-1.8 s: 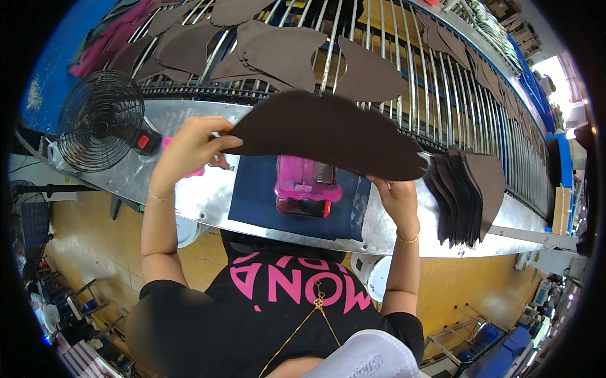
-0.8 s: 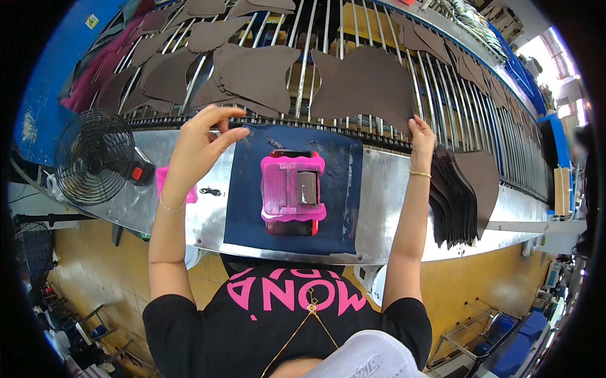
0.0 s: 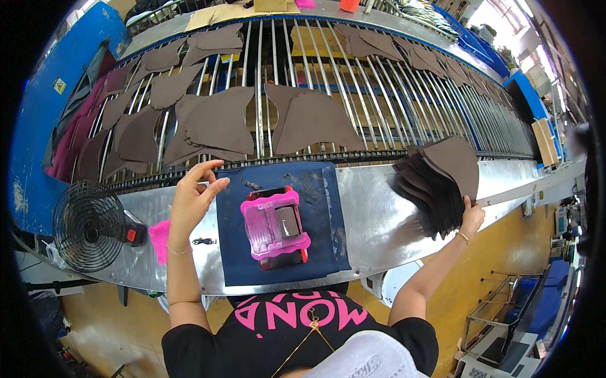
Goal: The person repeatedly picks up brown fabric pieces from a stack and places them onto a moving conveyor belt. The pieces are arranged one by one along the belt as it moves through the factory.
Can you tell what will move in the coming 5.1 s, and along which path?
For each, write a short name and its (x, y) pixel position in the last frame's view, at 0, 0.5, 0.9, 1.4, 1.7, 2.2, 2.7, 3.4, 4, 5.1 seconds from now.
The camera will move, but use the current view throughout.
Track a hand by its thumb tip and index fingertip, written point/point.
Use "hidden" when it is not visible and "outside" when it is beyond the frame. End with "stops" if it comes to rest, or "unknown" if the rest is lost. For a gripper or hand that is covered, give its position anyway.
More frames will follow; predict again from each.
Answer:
brown scalloped fabric piece: (456, 165) (459, 165) (427, 103) (226, 143) (250, 172) (396, 203) (373, 151) (289, 101) (273, 102) (273, 102)
brown scalloped fabric piece: hidden hidden hidden (444, 179) (444, 179) (444, 179) (444, 179) (444, 179) (458, 164) (458, 162)
left hand: (226, 183)/(221, 164) (217, 191)/(212, 172) (239, 173)/(232, 144) (150, 195)/(153, 190) (178, 212)/(176, 210) (299, 216)/(294, 210) (364, 90)/(365, 83) (158, 181)/(144, 159) (182, 180)/(176, 159) (188, 190)/(180, 167)
right hand: (465, 196)/(476, 206) (468, 196)/(474, 207) (461, 163)/(460, 159) (287, 209)/(288, 199) (317, 208)/(314, 207) (416, 226)/(422, 227) (428, 167)/(432, 161) (315, 108)/(322, 112) (466, 196)/(475, 203) (473, 196)/(481, 197)

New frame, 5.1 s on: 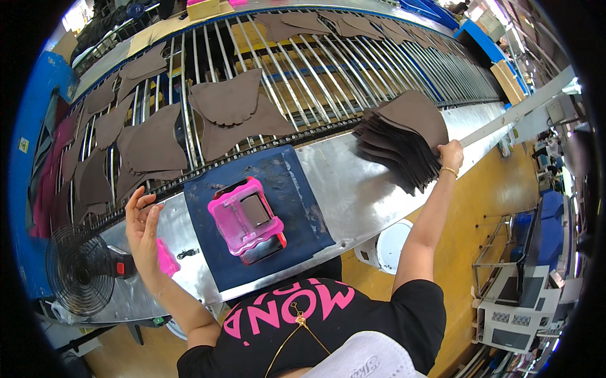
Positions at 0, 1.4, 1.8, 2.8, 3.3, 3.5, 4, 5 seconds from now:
brown scalloped fabric piece: (417, 115) (292, 176) (375, 138) (170, 94) (171, 99) (153, 110) stops
brown scalloped fabric piece: hidden (417, 118) (417, 118) (417, 118) (420, 122) (418, 110) (236, 99) (349, 164)
left hand: (156, 207)/(144, 188) (214, 216)/(211, 212) (290, 195)/(290, 153) (169, 115)/(164, 115) (160, 109)/(153, 117) (161, 111)/(161, 110) (168, 165)/(172, 159) (245, 206)/(243, 201)
right hand: (442, 145)/(450, 145) (332, 187)/(331, 180) (441, 158)/(439, 155) (439, 147)/(450, 152) (439, 148)/(453, 151) (445, 131)/(447, 135) (307, 153)/(300, 141) (364, 176)/(365, 169)

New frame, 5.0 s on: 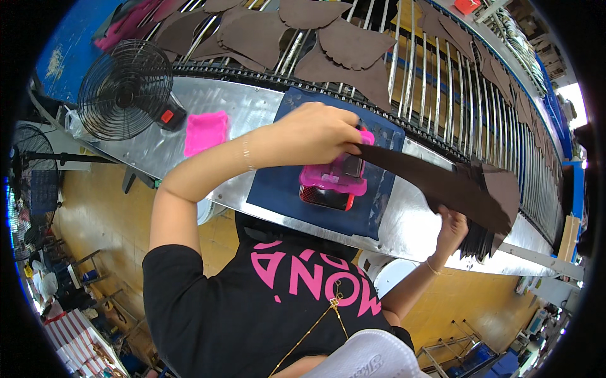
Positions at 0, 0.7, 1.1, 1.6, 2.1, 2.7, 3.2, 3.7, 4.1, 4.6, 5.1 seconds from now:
brown scalloped fabric piece: (445, 189) (459, 93) (368, 59) (369, 60) (360, 52) stops
brown scalloped fabric piece: (504, 189) (504, 189) (504, 189) (505, 200) (543, 203) (383, 58) (369, 118) (470, 206) (462, 98) (420, 98) (420, 98)
left hand: (351, 150)/(351, 144) (422, 60)/(420, 55) (343, 50)/(333, 45) (341, 55)/(328, 36) (366, 69)/(365, 56) (250, 45)/(252, 47) (268, 120)/(264, 121) (376, 169)/(374, 158) (354, 86)/(356, 60) (278, 81)/(277, 56) (310, 83)/(310, 53)
right hand: (441, 208)/(445, 203) (514, 237)/(516, 241) (491, 240)/(493, 255) (490, 240)/(496, 251) (519, 239)/(523, 238) (377, 157)/(385, 147) (396, 175)/(396, 172) (479, 234)/(483, 228) (491, 152)/(494, 146) (477, 131)/(485, 130) (495, 237)/(498, 250)

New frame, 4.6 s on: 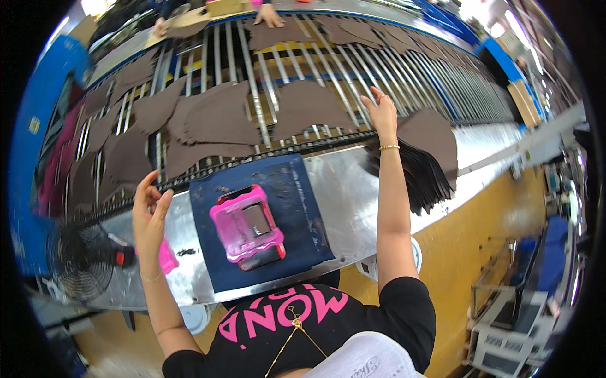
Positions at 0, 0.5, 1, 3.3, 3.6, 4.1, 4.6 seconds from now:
brown scalloped fabric piece: (431, 137) (433, 137) (362, 77) (259, 113) (267, 110) stops
brown scalloped fabric piece: hidden hidden hidden (423, 137) (423, 137) (436, 138) (274, 94)
left hand: (169, 194)/(157, 173) (190, 181)/(177, 155) (217, 181)/(200, 146) (163, 184)/(144, 165) (173, 174)/(155, 152) (182, 172)/(166, 148) (197, 168)/(189, 144)
right hand: (367, 100)/(374, 93) (449, 170)/(461, 176) (433, 139)/(430, 132) (307, 106)/(313, 112) (434, 138)/(441, 143) (454, 166)/(462, 168) (361, 144)/(356, 139)

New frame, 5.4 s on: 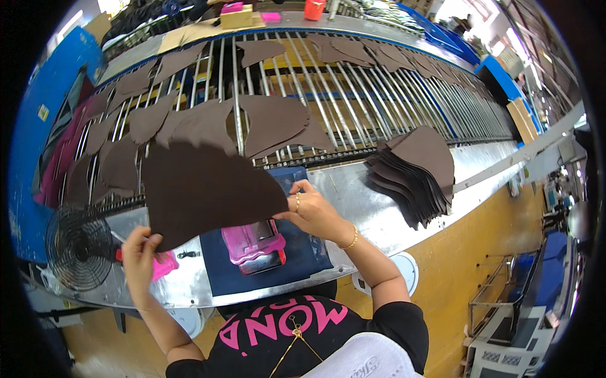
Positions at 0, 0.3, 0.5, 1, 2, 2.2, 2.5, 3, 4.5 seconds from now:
brown scalloped fabric piece: (208, 194) (297, 195) (332, 223) (395, 150) (274, 105) (261, 112) stops
brown scalloped fabric piece: (428, 154) (428, 154) (428, 154) (428, 154) (428, 154) (428, 154) (428, 154) (429, 158) (215, 172)
left hand: (159, 235)/(157, 236) (221, 224)/(221, 219) (260, 222)/(260, 217) (343, 100)/(346, 96) (159, 186)/(137, 165) (164, 185)/(142, 163) (175, 181)/(157, 157) (187, 190)/(165, 163) (151, 229)/(151, 228)
right hand: (278, 218)/(285, 214) (336, 220)/(336, 216) (382, 228)/(379, 222) (429, 185)/(435, 176) (283, 118)/(288, 119) (318, 125)/(324, 127) (442, 178)/(452, 182) (442, 188)/(453, 194) (282, 214)/(280, 211)

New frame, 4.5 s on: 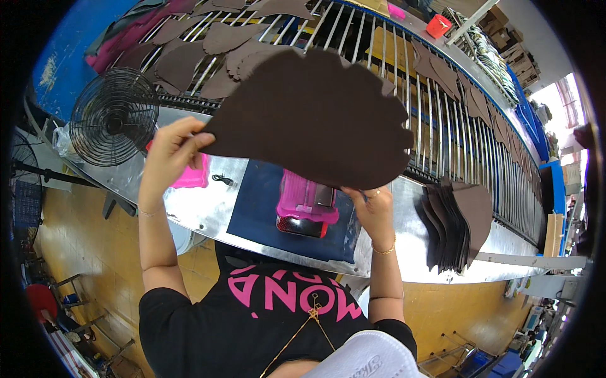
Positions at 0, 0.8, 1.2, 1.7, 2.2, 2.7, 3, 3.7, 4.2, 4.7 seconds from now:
brown scalloped fabric piece: (312, 118) (449, 207) (430, 168) (336, 35) (317, 43) (313, 45) stops
brown scalloped fabric piece: (475, 213) (475, 213) (475, 213) (475, 213) (475, 213) (474, 211) (474, 212) (424, 99) (310, 102) (405, 202)
left hand: (210, 138)/(210, 137) (426, 185)/(445, 149) (408, 135)/(407, 128) (306, 42)/(302, 40) (296, 51)/(293, 50) (300, 44)/(286, 40) (308, 59)/(300, 44) (302, 101)/(304, 102) (190, 129)/(189, 125) (300, 180)/(299, 172)
right hand: (344, 191)/(346, 187) (484, 255)/(486, 254) (490, 200)/(493, 194) (476, 254)/(477, 262) (473, 256)/(474, 265) (471, 252)/(471, 263) (477, 251)/(477, 259) (411, 184)/(416, 178) (335, 185)/(336, 184) (397, 228)/(399, 225)

